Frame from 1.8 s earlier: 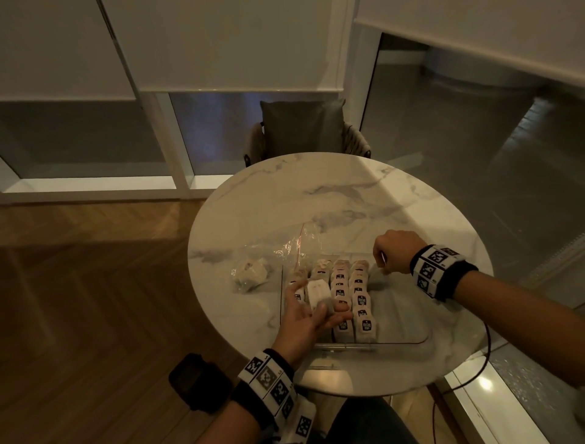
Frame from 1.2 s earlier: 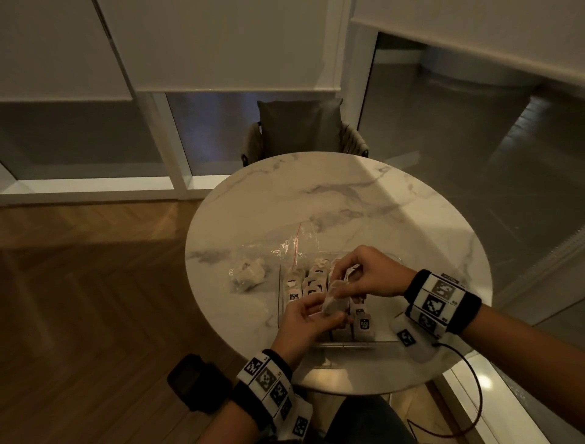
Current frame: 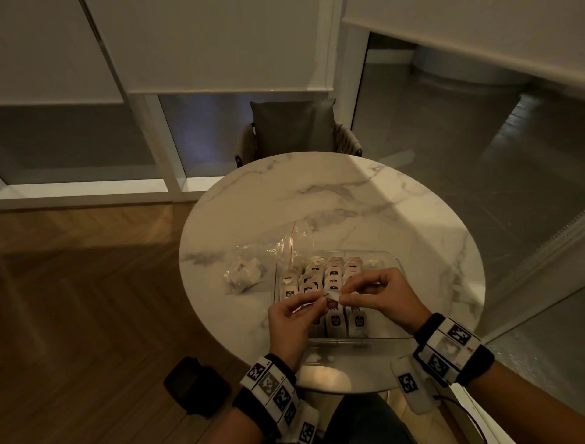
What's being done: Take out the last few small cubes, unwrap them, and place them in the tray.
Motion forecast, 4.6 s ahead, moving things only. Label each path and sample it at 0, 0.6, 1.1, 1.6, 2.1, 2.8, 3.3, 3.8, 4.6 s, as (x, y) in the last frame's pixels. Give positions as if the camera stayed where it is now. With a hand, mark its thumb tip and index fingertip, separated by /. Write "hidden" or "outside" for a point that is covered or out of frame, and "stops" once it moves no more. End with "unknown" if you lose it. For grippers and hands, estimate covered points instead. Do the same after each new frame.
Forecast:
small white labeled cube: (333, 299) (350, 317) (350, 324) (351, 327) (349, 332) (346, 321) (335, 321) (335, 306) (347, 326)
left hand: (323, 302)/(322, 293) (328, 309)/(330, 305) (329, 307)/(330, 307) (329, 310)/(330, 310) (330, 312)/(333, 311) (334, 304)/(331, 301) (333, 311)/(326, 297) (329, 297)/(326, 290) (341, 314)/(318, 289)
right hand: (344, 299)/(344, 292) (344, 310)/(340, 296) (341, 316)/(337, 298) (345, 321)/(339, 305) (344, 326)/(339, 308) (347, 314)/(346, 294) (344, 316)/(346, 307) (351, 307)/(345, 301) (333, 301)/(331, 304)

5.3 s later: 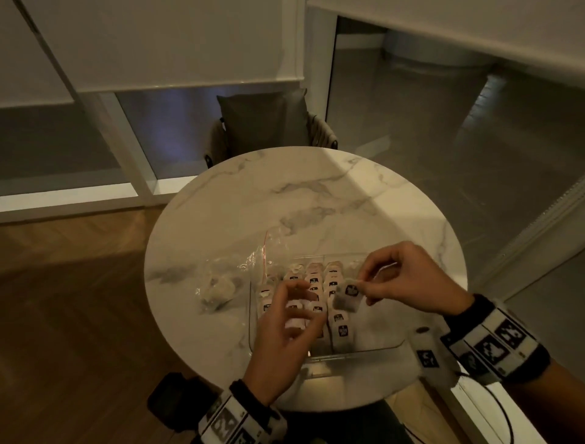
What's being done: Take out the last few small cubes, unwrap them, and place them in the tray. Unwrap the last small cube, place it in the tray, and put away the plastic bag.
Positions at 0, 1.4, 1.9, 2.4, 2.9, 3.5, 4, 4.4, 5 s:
clear plastic zip bag: (241, 273) (228, 265) (264, 256) (300, 264) (227, 229) (230, 268) stops
small white labeled cube: hidden hidden hidden hidden (355, 250) (324, 257) (335, 257) (331, 250) (326, 272)
small white labeled cube: hidden hidden hidden hidden (363, 250) (335, 254) (295, 261) (309, 264) hidden
small white labeled cube: hidden hidden hidden hidden (367, 262) (336, 269) (307, 276) (313, 283) hidden
left hand: (324, 313)/(312, 289) (229, 285)/(226, 240) (207, 279)/(206, 260) (219, 275)/(225, 266) (171, 248)/(174, 247) (282, 251)/(280, 238) (298, 267)/(299, 264) (300, 274)/(321, 271) (314, 280)/(317, 286)
right hand: (357, 290)/(361, 287) (236, 284)/(215, 257) (243, 283)/(220, 239) (257, 273)/(255, 269) (358, 258)/(352, 249) (326, 262)/(329, 258) (345, 255)/(356, 258) (341, 257)/(350, 257) (332, 261)/(330, 253)

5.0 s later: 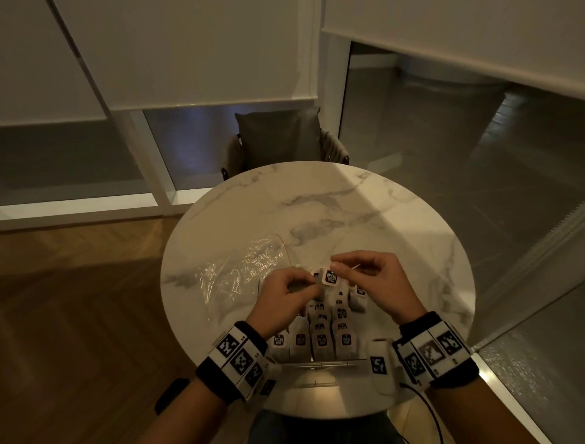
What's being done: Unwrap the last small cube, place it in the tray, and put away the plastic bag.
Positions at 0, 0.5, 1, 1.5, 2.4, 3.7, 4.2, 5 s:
small white labeled cube: (329, 278) (331, 275) (329, 280) (328, 276) (341, 274) (365, 306) (360, 300) (360, 314)
small white labeled cube: hidden hidden (313, 272) (312, 267) (316, 273) (291, 279) (294, 288) (330, 295)
small white labeled cube: hidden hidden hidden hidden (311, 293) (295, 292) (291, 296) (280, 307)
left hand: (318, 287)/(321, 292) (326, 279)/(327, 282) (320, 283)/(320, 281) (333, 287)/(326, 277) (333, 294)/(326, 279) (293, 293)/(302, 281) (295, 299)/(301, 278) (301, 310)/(296, 306)
right hand: (335, 268)/(334, 261) (340, 265)/(341, 265) (339, 280)/(340, 272) (339, 271)/(336, 269) (340, 262)/(335, 263) (364, 301)/(364, 290) (358, 287)/(358, 280) (336, 290)/(340, 285)

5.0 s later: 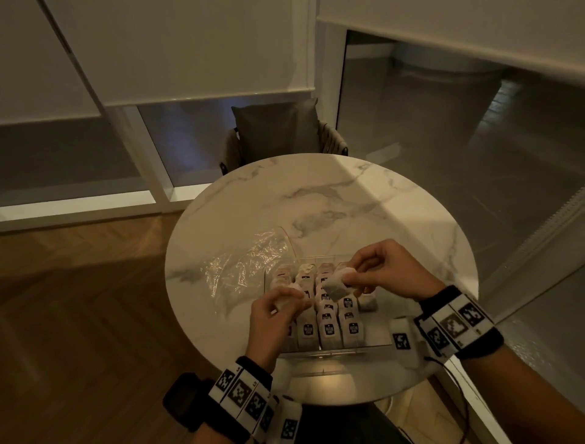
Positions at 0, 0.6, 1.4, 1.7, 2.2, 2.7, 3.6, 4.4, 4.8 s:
small white labeled cube: (337, 284) (341, 298) (330, 289) (329, 292) (332, 291) (330, 288) (375, 310) (370, 304) hidden
small white labeled cube: (288, 298) hidden hidden hidden hidden hidden (306, 302) (320, 304) (325, 305)
left hand: (309, 300)/(303, 296) (340, 312)/(343, 304) (337, 305)/(334, 298) (342, 307)/(340, 295) (333, 305)/(338, 302) (325, 305)/(333, 299) (312, 312)/(285, 281) (316, 315)/(301, 302) (316, 323)/(310, 308)
right hand: (343, 279)/(346, 275) (330, 287)/(326, 280) (336, 287)/(330, 272) (333, 291)/(327, 276) (338, 291)/(333, 275) (336, 286)/(333, 274) (375, 309)/(376, 305) (339, 280)/(342, 278) (333, 291)/(332, 295)

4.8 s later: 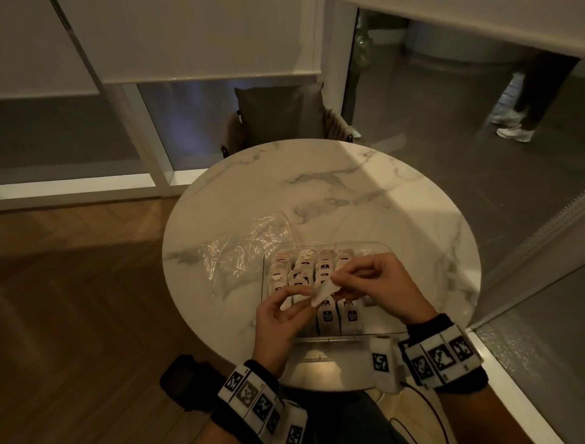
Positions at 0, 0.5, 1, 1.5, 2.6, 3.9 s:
clear plastic zip bag: (247, 249) (247, 249) (247, 249) (247, 249) (247, 249) (311, 241)
small white labeled cube: (324, 291) (321, 295) (329, 302) (332, 306) (377, 298) hidden
left hand: (315, 309)/(309, 294) (311, 307)/(305, 299) (322, 315)/(317, 298) (320, 305)/(320, 305) (233, 269)/(247, 262) (311, 243)/(307, 218)
right hand: (334, 277)/(333, 281) (330, 293)/(329, 280) (331, 299)/(335, 290) (333, 292)/(339, 288) (381, 287)/(374, 278) (318, 241)/(322, 233)

